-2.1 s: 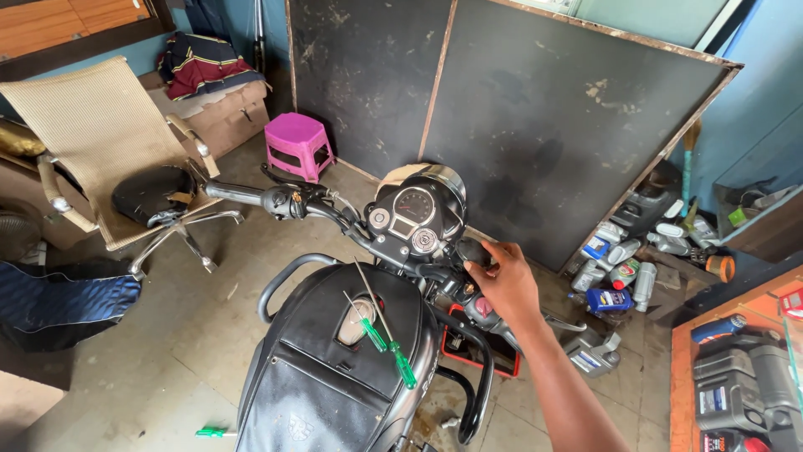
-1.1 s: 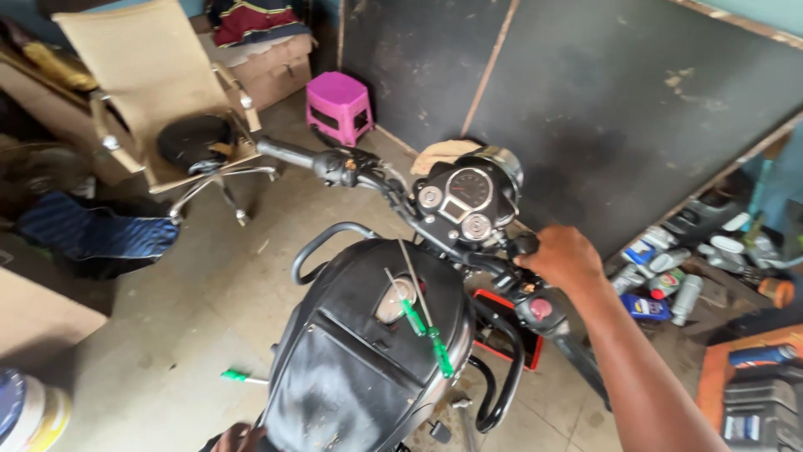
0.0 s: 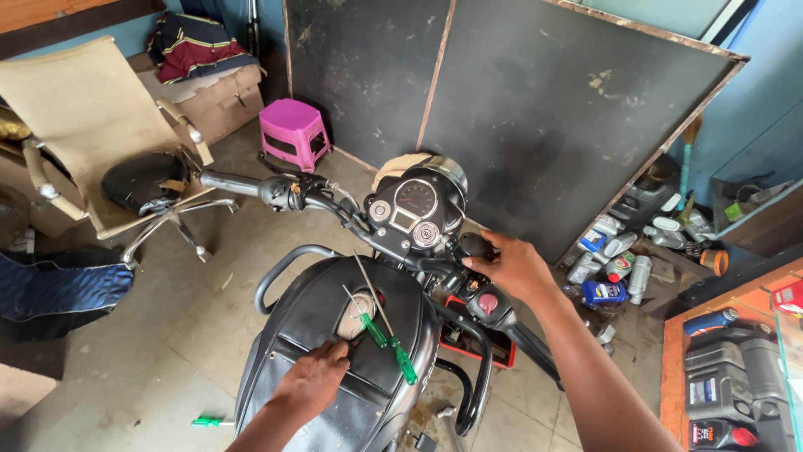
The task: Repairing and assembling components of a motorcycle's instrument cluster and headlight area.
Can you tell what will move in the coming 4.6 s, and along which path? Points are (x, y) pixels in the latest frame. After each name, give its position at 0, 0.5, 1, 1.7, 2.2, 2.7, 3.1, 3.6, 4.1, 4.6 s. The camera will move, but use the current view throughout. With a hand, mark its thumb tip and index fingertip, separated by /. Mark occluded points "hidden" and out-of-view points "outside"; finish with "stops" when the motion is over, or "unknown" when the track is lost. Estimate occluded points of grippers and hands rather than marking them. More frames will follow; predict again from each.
small metal screw: hidden hidden hidden (506, 338) (515, 346) (519, 351) (515, 351) (519, 292) (492, 259) (485, 261)
left hand: (330, 376)/(339, 371) (336, 372)/(341, 362) (374, 363)/(373, 354) (426, 344)/(428, 340) (477, 271)/(452, 240) (491, 265)/(464, 235) (490, 266)/(470, 233) (487, 260)/(472, 231) (482, 262)/(466, 229) (476, 260)/(461, 231)
right hand: (464, 264)/(483, 236) (541, 292)/(544, 283) (494, 377)/(498, 356) (512, 351)/(507, 339) (523, 355)/(518, 347) (528, 359)/(522, 352) (524, 358)/(519, 351) (525, 311)/(522, 291) (501, 265)/(499, 253) (493, 264)/(491, 256)

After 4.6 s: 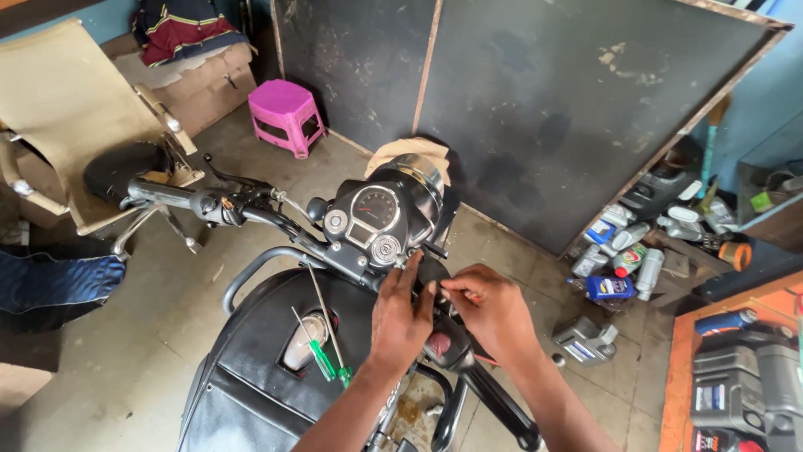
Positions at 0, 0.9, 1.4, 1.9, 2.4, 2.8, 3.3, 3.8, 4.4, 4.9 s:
small metal screw: hidden hidden hidden hidden hidden hidden hidden (415, 333) (427, 252) (423, 254)
left hand: (430, 284)/(415, 248) (427, 283)/(415, 248) (426, 281)/(415, 248) (428, 282)/(415, 249) (427, 281)/(413, 254) (428, 285)/(413, 256) (390, 280)/(407, 270) (402, 337)/(410, 316) (435, 285)/(417, 245) (436, 285)/(420, 251)
right hand: (449, 291)/(448, 280) (437, 290)/(450, 277) (435, 285)/(453, 280) (436, 287)/(454, 285) (441, 289)/(455, 289) (442, 285)/(457, 291) (436, 340)/(446, 327) (411, 381)/(406, 348) (434, 257)/(434, 251) (427, 259)/(427, 254)

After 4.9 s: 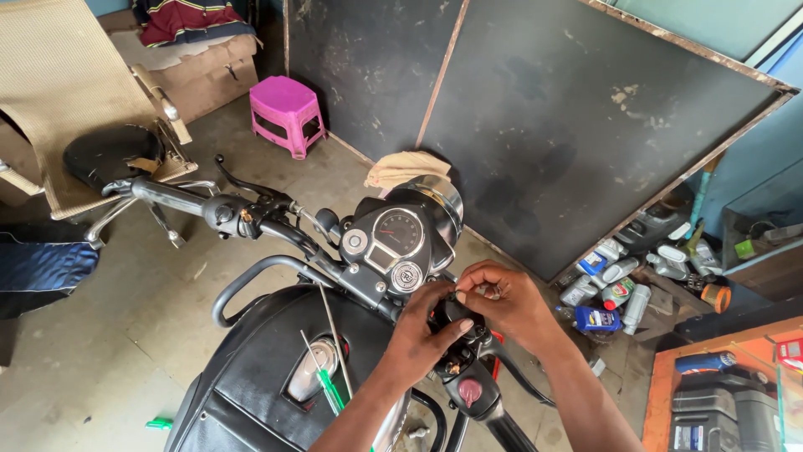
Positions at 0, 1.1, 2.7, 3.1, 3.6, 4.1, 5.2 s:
long green-handled screwdriver: (343, 364) (343, 364) (733, 417) (592, 275) (572, 266) (576, 267) (530, 222)
right hand: (461, 296)/(461, 291) (446, 299)/(458, 290) outside (666, 285)/(668, 260) (633, 275)/(629, 248) (638, 273)/(634, 248) (537, 200)/(578, 173)

